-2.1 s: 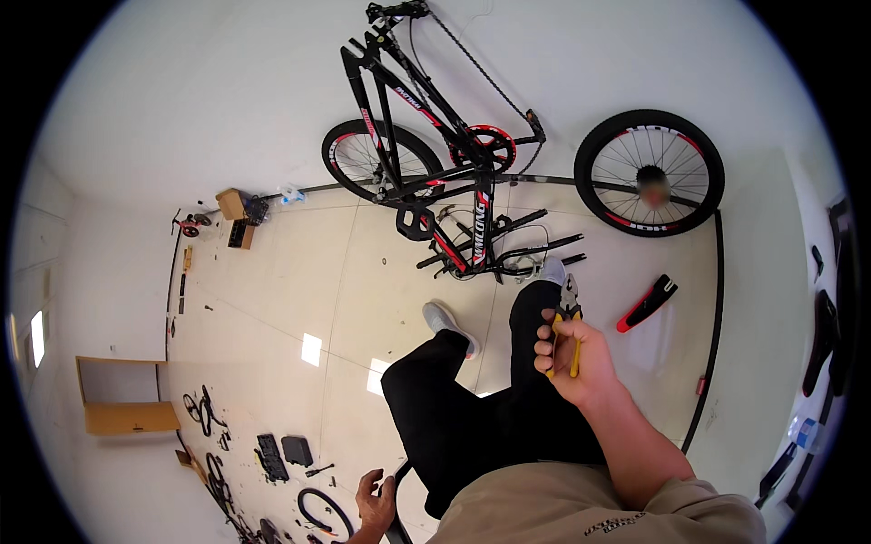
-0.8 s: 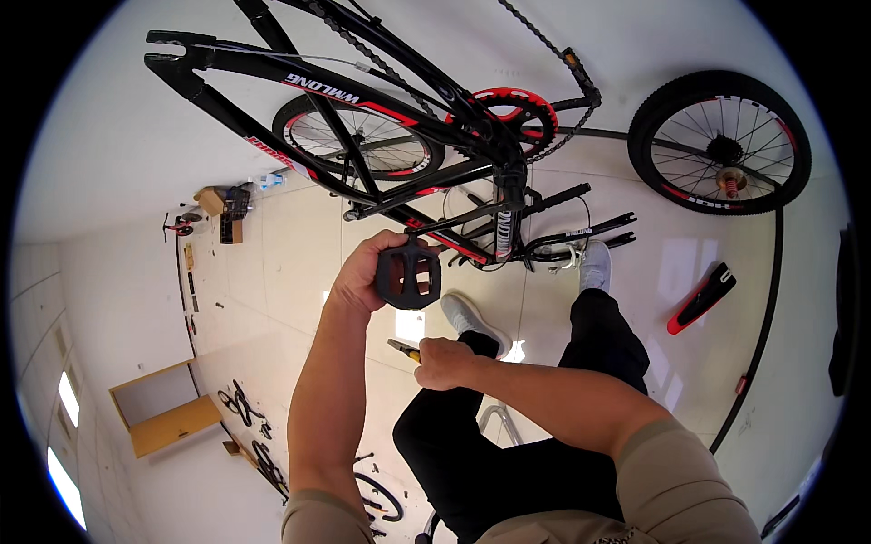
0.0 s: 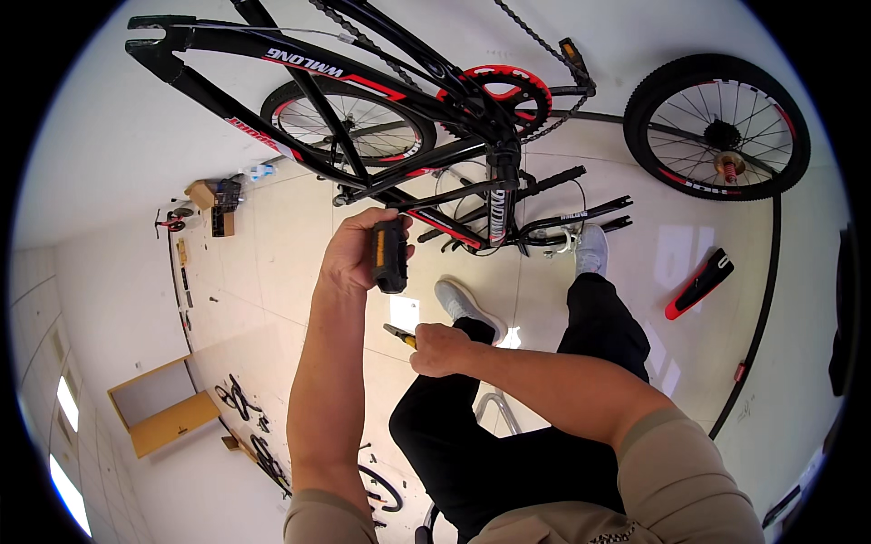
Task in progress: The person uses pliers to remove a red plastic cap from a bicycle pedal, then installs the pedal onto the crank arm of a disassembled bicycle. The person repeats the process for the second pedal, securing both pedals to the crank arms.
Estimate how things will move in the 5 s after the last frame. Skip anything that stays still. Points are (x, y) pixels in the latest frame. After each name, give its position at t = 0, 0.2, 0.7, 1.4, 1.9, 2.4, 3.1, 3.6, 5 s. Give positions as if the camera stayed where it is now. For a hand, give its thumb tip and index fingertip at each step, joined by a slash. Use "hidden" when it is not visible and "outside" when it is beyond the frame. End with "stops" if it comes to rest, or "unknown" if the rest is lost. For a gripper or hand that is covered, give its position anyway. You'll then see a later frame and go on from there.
black bicycle pedal: (389, 256) (393, 255) (391, 252) (389, 251) (391, 254) (403, 257) (418, 266) (420, 267) (425, 265)
left hand: (393, 209)/(398, 216) (394, 207)/(399, 217) (374, 205)/(396, 212) (375, 207)/(404, 208) (391, 206)/(401, 214) (395, 217)/(405, 224) (412, 223)/(420, 229) (413, 225)/(425, 236) (421, 222)/(427, 231)

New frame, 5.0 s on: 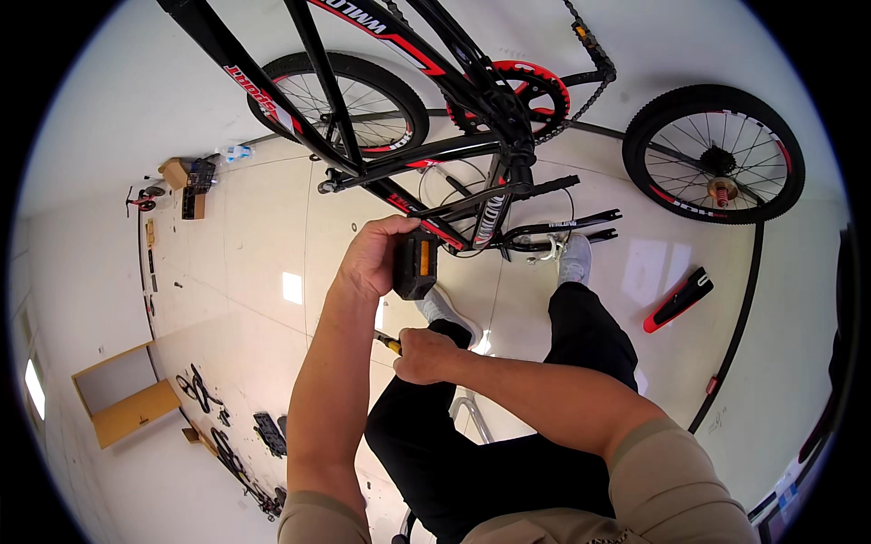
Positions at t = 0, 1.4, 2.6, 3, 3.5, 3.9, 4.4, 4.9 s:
yellow-handled pliers: (393, 344) (385, 343) hidden hidden hidden hidden hidden (432, 328)
black bicycle pedal: (415, 264) (408, 266) (436, 255) (426, 260) (431, 258) (437, 265) (428, 261) (421, 258)
left hand: (413, 217)/(417, 227) (409, 219)/(406, 228) (418, 213)/(436, 215) (407, 217)/(447, 211) (410, 216)/(436, 217) (408, 212)/(432, 222) (385, 214)/(416, 220) (399, 211)/(430, 201)
right hand: (408, 362)/(412, 354) (403, 361)/(406, 355) (427, 359)/(427, 337) (426, 369)/(424, 346) (413, 360)/(415, 340) (410, 354)/(431, 335) (408, 355)/(429, 339) (437, 363)/(434, 342)

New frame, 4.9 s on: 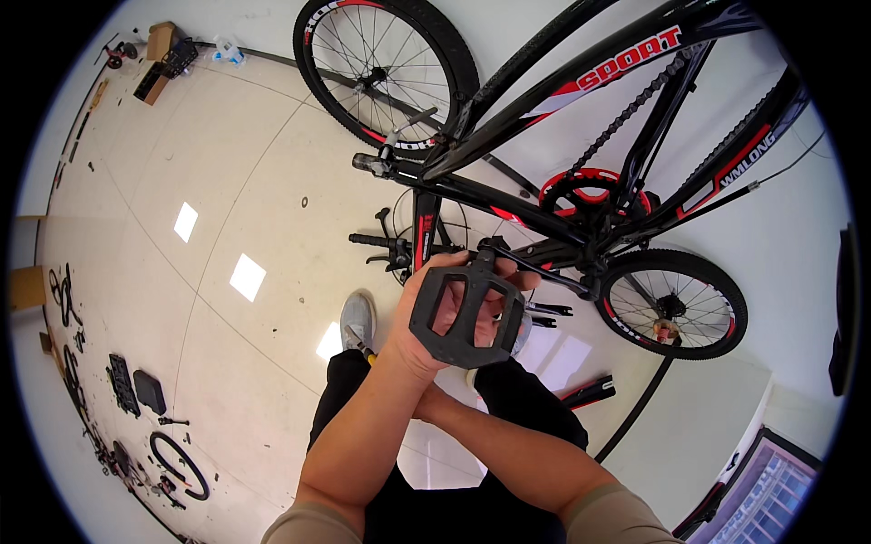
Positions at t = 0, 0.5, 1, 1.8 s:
left hand: (460, 251)/(511, 265) (475, 251)/(511, 272) (460, 253)/(474, 280) (446, 262)/(465, 271)
right hand: (370, 399)/(367, 374) (372, 381)/(383, 365) (355, 391)/(356, 362) (350, 388)/(353, 365)

